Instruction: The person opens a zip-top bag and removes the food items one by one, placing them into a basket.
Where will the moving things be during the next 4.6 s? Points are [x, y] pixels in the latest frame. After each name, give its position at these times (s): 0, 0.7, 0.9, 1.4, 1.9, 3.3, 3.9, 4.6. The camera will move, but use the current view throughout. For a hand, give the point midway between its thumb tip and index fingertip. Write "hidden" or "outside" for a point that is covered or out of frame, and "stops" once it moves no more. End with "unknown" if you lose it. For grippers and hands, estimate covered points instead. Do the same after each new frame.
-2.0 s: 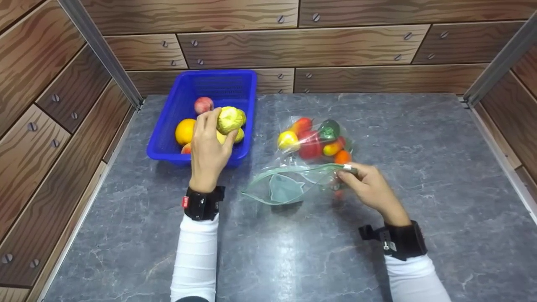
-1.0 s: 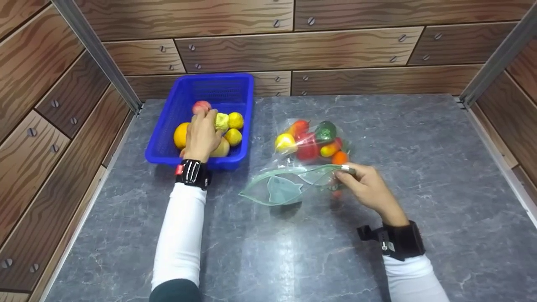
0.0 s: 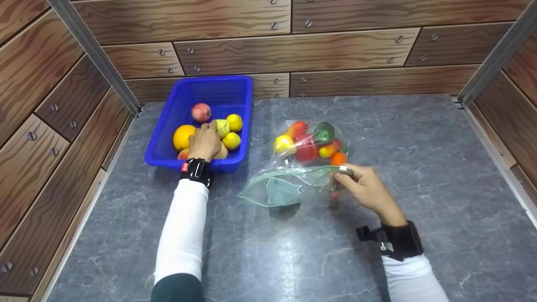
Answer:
left hand: [227, 132] [233, 141] [242, 141] [283, 159] [305, 194] [310, 173] unknown

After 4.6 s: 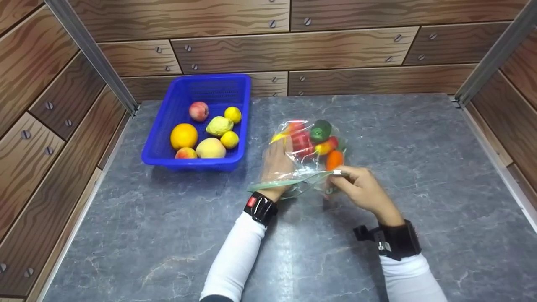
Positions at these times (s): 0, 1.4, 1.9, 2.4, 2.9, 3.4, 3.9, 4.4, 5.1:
bright yellow pear: [279, 138] [290, 159] [291, 164] [295, 178] [293, 182] [293, 182] [291, 182] [290, 181] [288, 179]
left hand: [298, 153] [294, 161] [297, 169] [303, 175] [302, 185] [294, 192] [294, 186] [299, 186] [299, 184]

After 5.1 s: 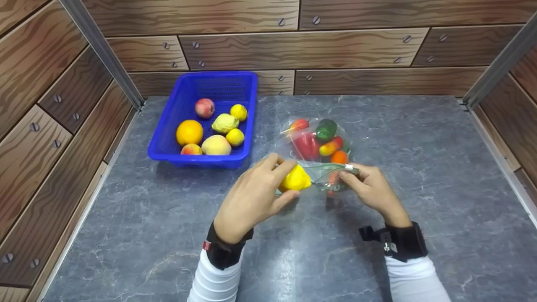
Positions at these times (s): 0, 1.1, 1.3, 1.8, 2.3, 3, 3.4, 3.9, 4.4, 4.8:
bright yellow pear: [294, 178] [238, 132] [224, 125] [211, 117] [206, 114] [206, 125] [211, 128] stops
left hand: [305, 183] [248, 137] [234, 129] [221, 120] [218, 115] [219, 127] [217, 130] [227, 128] [262, 152] [287, 184]

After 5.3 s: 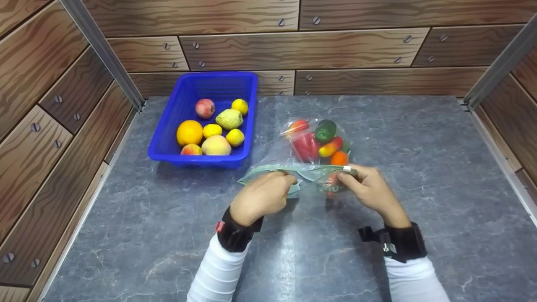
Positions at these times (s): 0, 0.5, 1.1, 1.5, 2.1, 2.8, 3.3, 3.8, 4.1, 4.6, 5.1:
red bell pepper: [305, 147] [305, 147] [305, 147] [307, 147] [307, 147] [307, 148] [305, 159] [307, 170] [306, 174] [299, 178] [294, 183]
left hand: [295, 193] [303, 187] [322, 161] [323, 154] [328, 152] [325, 157] [322, 166] [322, 173] [318, 180] [308, 186] [306, 186]

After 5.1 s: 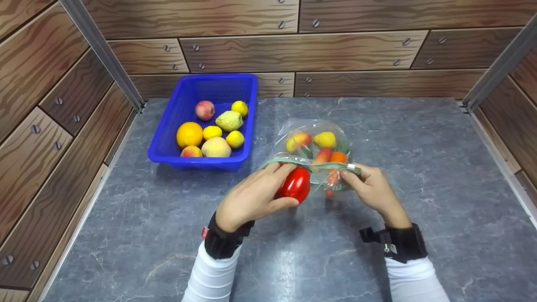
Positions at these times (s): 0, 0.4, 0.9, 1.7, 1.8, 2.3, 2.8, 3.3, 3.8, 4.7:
red bell pepper: [294, 185] [293, 187] [282, 179] [244, 135] [241, 132] [218, 109] [210, 110] [206, 121] [206, 117] [200, 117]
left hand: [306, 187] [306, 191] [291, 182] [252, 138] [248, 135] [227, 111] [219, 109] [215, 121] [211, 121] [267, 137]

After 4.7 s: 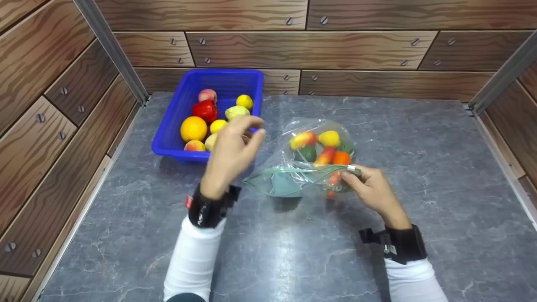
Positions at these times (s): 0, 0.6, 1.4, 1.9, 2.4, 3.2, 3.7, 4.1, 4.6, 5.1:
dark green avocado: [307, 154] [307, 154] [307, 154] [307, 154] [307, 154] [304, 158] [302, 171] [302, 179] [301, 182] [298, 186]
left hand: [272, 133] [317, 184] [301, 187] [319, 173] [326, 167] [324, 168] [323, 169] [321, 172] [318, 178] [307, 193]

